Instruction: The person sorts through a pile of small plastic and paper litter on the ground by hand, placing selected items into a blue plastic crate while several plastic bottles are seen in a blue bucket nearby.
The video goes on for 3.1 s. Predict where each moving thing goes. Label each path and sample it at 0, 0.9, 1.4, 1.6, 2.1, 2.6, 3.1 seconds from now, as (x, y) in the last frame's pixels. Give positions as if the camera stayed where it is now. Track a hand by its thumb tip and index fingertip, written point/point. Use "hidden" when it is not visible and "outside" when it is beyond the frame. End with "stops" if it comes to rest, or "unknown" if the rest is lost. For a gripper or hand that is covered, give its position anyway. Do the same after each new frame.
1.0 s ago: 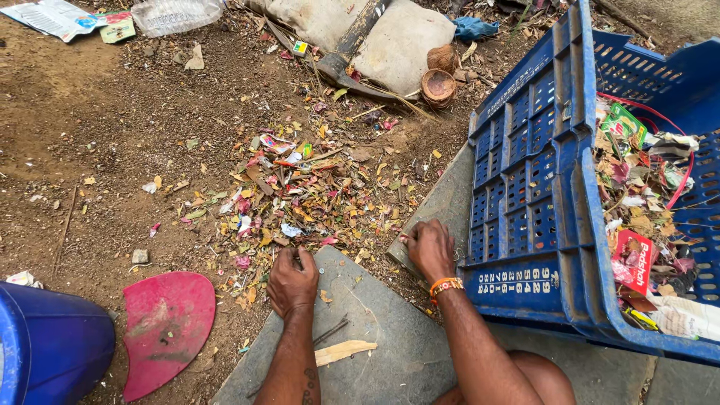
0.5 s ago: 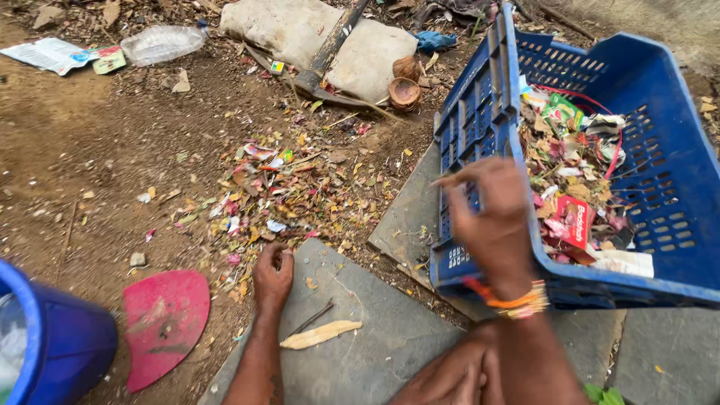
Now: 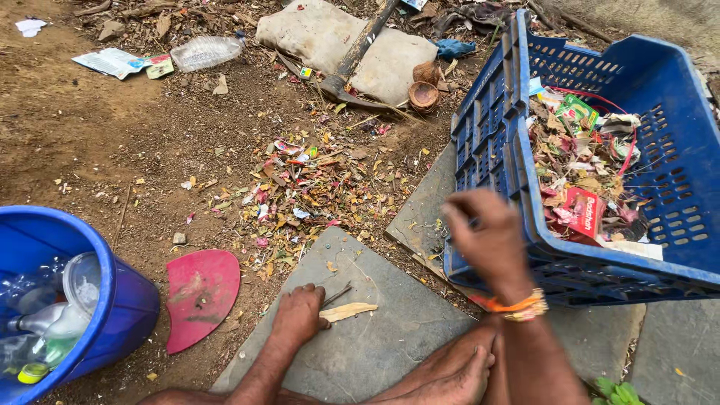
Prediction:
pale flat wood sliver: (344, 312) (320, 341) stops
thin dark forked twig: (333, 297) (274, 346) stops
short brown stick piece: hidden (419, 255) (404, 239) (424, 185) hidden hidden hidden
left hand: (326, 327)/(319, 303) (294, 264)/(289, 253) (293, 266)/(287, 255) (294, 268)/(287, 257) (293, 272)/(287, 261) (291, 266)/(287, 258) (289, 262)/(286, 252)
right hand: (449, 211)/(453, 205) (425, 268)/(421, 266) (413, 238)/(413, 234) (436, 190)/(435, 185) (479, 167)/(480, 161) (437, 230)/(434, 229) (439, 230)/(436, 234)

